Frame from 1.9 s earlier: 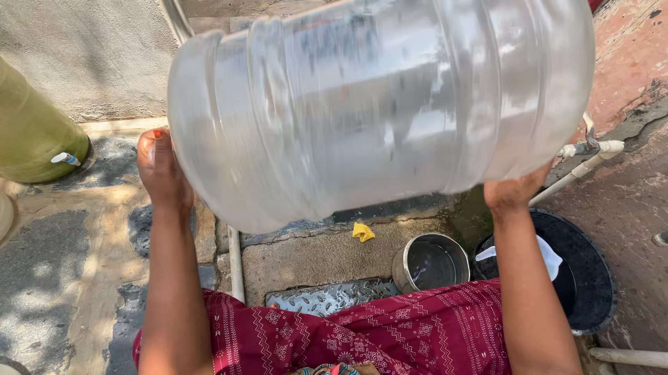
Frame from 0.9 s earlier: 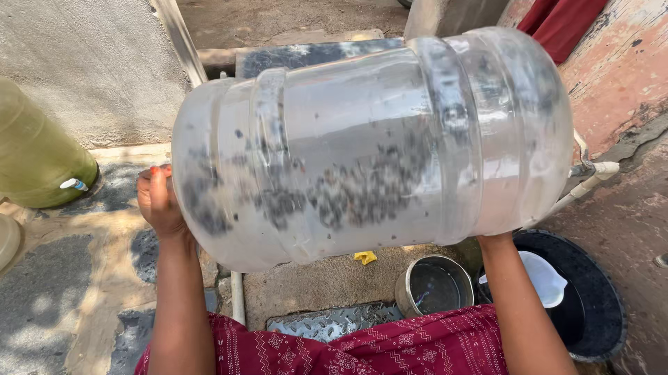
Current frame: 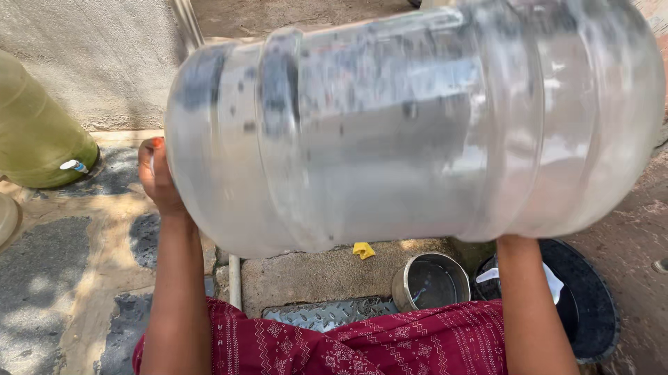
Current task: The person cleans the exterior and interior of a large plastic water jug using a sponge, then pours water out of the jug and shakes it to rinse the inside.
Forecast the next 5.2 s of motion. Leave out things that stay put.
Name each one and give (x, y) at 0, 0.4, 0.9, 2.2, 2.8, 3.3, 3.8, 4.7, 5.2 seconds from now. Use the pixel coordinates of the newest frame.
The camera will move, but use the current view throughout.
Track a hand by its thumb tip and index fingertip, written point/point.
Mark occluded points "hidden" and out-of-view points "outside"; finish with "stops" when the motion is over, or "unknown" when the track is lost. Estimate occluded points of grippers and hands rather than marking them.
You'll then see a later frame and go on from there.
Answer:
large clear plastic water jug: (402, 130) (363, 174) (400, 116) (369, 148) (385, 116) (356, 180) (389, 119) (398, 124) (362, 168)
left hand: (159, 141)/(167, 136) (213, 154)/(221, 169) (172, 149)/(177, 144) (194, 149)/(200, 156) (172, 147)/(174, 145) (215, 156)/(220, 175) (174, 152)/(176, 135) (175, 151)/(179, 139) (212, 159)/(217, 177)
right hand: (534, 168)/(518, 129) (501, 165)/(491, 153) (559, 172)/(538, 135) (527, 164)/(503, 144) (550, 177)/(532, 142) (492, 165)/(472, 159) (584, 172)/(548, 142) (590, 182)/(556, 136) (521, 172)/(494, 156)

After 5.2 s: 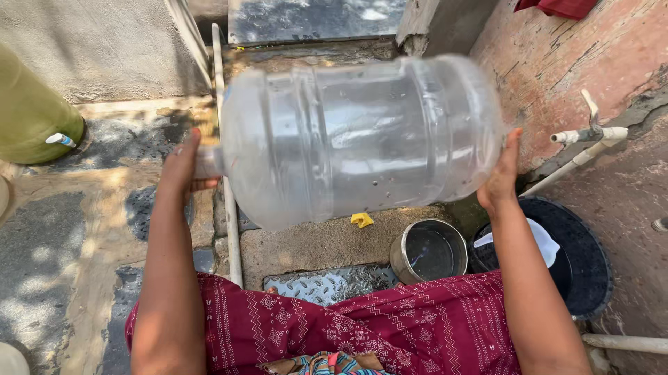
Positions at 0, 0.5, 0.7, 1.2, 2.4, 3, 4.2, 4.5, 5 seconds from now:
large clear plastic water jug: (355, 142) (396, 81) (394, 119) (348, 185) (375, 85) (354, 189) (362, 155) (390, 112) (348, 181)
left hand: (197, 138)/(204, 157) (173, 128)/(169, 120) (181, 124)/(181, 127) (222, 147)/(216, 167) (147, 131)/(149, 127) (223, 151)/(227, 178) (222, 142)/(222, 155) (149, 119)/(168, 126) (194, 135)/(217, 177)
right hand: (520, 138)/(493, 123) (618, 154)/(570, 96) (557, 146)/(521, 112) (443, 146)/(439, 156) (566, 137)/(544, 103) (448, 154)/(449, 168) (479, 137)/(485, 160) (552, 146)/(527, 111) (460, 153)/(453, 157)

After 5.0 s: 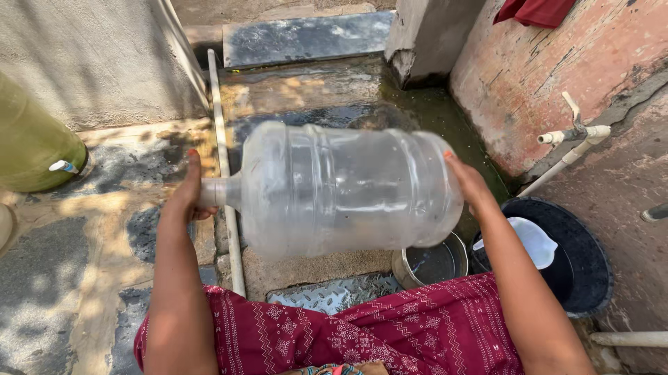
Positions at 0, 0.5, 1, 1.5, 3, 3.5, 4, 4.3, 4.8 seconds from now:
large clear plastic water jug: (344, 190) (362, 114) (352, 194) (375, 118) (335, 192) (384, 112) (352, 195) (357, 116) (356, 131)
left hand: (192, 154)/(215, 193) (150, 150)/(160, 145) (217, 166)/(227, 203) (155, 138)/(170, 152) (200, 159)/(210, 186) (157, 140)/(155, 137) (231, 174)/(209, 163) (175, 139)/(164, 127) (189, 152)/(200, 160)
right hand: (451, 157)/(445, 161) (540, 153)/(525, 125) (454, 151)/(445, 163) (555, 142)/(523, 105) (435, 156)/(430, 165) (544, 146)/(517, 115) (456, 151)/(455, 162) (519, 149)/(511, 121) (528, 143)/(500, 120)

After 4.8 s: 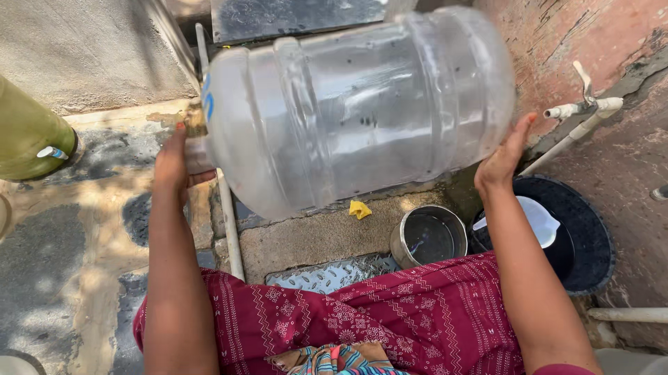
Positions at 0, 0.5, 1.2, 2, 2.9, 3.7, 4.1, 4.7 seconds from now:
large clear plastic water jug: (353, 115) (355, 92) (353, 193) (329, 103) (302, 185) (321, 111) (290, 154) (344, 87)
left hand: (180, 138)/(192, 146) (165, 134)/(164, 122) (231, 167)/(219, 175) (78, 171)/(56, 117) (320, 146)/(308, 119) (214, 158)/(172, 101) (180, 126)/(167, 128) (221, 112)/(169, 57)
right hand: (533, 126)/(504, 102) (559, 121)/(529, 94) (438, 142)/(447, 161) (503, 127)/(475, 111) (301, 177)/(314, 134) (454, 139)/(442, 132) (426, 168)/(415, 172) (530, 93)/(499, 102)

